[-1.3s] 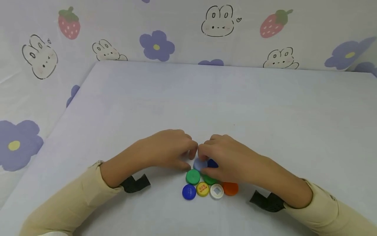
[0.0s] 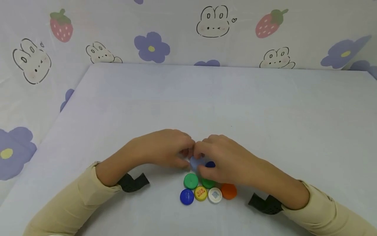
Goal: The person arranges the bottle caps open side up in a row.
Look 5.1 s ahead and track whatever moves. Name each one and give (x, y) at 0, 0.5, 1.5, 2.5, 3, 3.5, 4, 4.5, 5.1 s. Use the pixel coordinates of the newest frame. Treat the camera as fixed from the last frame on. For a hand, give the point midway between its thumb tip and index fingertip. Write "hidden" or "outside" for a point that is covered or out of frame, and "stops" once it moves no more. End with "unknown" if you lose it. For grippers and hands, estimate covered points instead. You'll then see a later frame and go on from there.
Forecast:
light blue bottle cap: (196, 163) (197, 151) (205, 140) (201, 135) (195, 139) stops
left hand: (192, 158) (197, 147) (206, 138) (200, 135) (197, 137) (196, 137) (190, 167) (187, 172) (188, 173)
right hand: (202, 161) (203, 147) (208, 134) (208, 129) (205, 138) (205, 138) (200, 156) (196, 178) (194, 177)

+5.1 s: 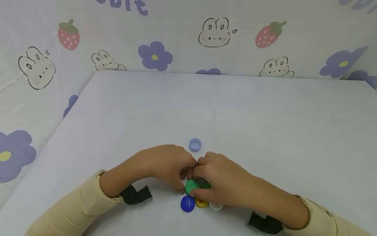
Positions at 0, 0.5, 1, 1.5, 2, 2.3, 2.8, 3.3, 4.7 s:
plain green bottle cap: (192, 187) (192, 187) (192, 183) (197, 164) (205, 143) (205, 135) (203, 139) (205, 147) (206, 145)
left hand: (189, 178) (189, 180) (188, 176) (195, 160) (202, 137) (206, 136) (206, 139) (207, 146) (207, 144)
right hand: (195, 183) (196, 183) (193, 178) (199, 161) (207, 138) (209, 130) (207, 136) (208, 148) (214, 146)

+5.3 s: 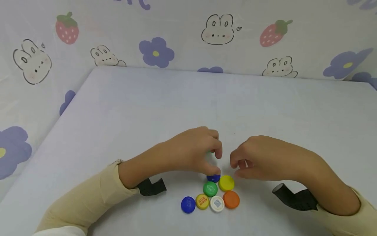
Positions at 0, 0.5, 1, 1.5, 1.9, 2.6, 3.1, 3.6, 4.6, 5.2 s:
plain yellow bottle cap: (226, 183) (226, 183) (228, 184) (228, 184) (229, 184) (232, 151) (232, 134) (230, 131) (224, 147) (223, 147)
left hand: (219, 162) (221, 176) (223, 179) (222, 181) (224, 179) (226, 154) (227, 132) (227, 131) (222, 146) (220, 144)
right hand: (234, 171) (233, 181) (235, 180) (232, 182) (232, 183) (229, 154) (230, 133) (229, 128) (225, 148) (223, 147)

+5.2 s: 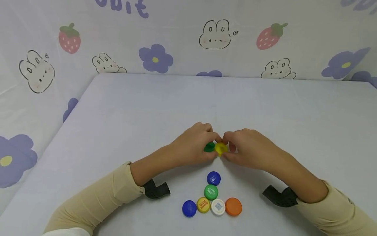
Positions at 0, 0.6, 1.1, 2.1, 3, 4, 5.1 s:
orange bottle cap: (233, 206) (233, 206) (233, 206) (233, 206) (233, 206) (232, 211) (237, 190)
left hand: (219, 147) (218, 146) (218, 145) (218, 146) (221, 154) (225, 198) (237, 178)
right hand: (223, 149) (222, 148) (222, 148) (222, 148) (234, 163) (239, 199) (245, 178)

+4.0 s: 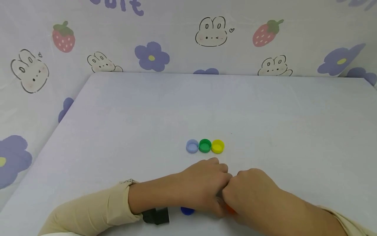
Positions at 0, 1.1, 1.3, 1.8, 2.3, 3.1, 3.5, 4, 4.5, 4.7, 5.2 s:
orange bottle cap: (230, 208) (235, 187) (237, 176) (238, 149) (235, 142) (240, 137) (235, 142) (232, 148) stops
left hand: (223, 196) (235, 175) (234, 170) (232, 150) (229, 140) (233, 133) (231, 140) (228, 146) stops
right hand: (237, 196) (243, 175) (240, 171) (238, 155) (234, 145) (237, 141) (234, 145) (233, 148) stops

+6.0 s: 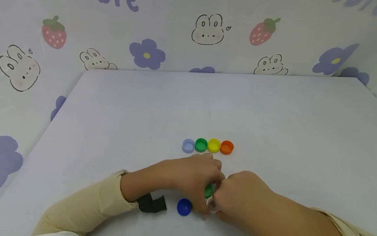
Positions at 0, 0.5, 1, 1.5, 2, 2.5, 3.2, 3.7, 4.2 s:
white bottle cap: (212, 205) hidden hidden hidden (238, 134) (233, 131) (237, 141) (240, 146) (241, 148)
left hand: (214, 197) (216, 195) (218, 189) (229, 169) (234, 139) (232, 132) (235, 141) (237, 144) (238, 146)
right hand: (222, 202) (222, 200) (226, 191) (232, 174) (239, 141) (236, 132) (238, 143) (243, 148) (243, 149)

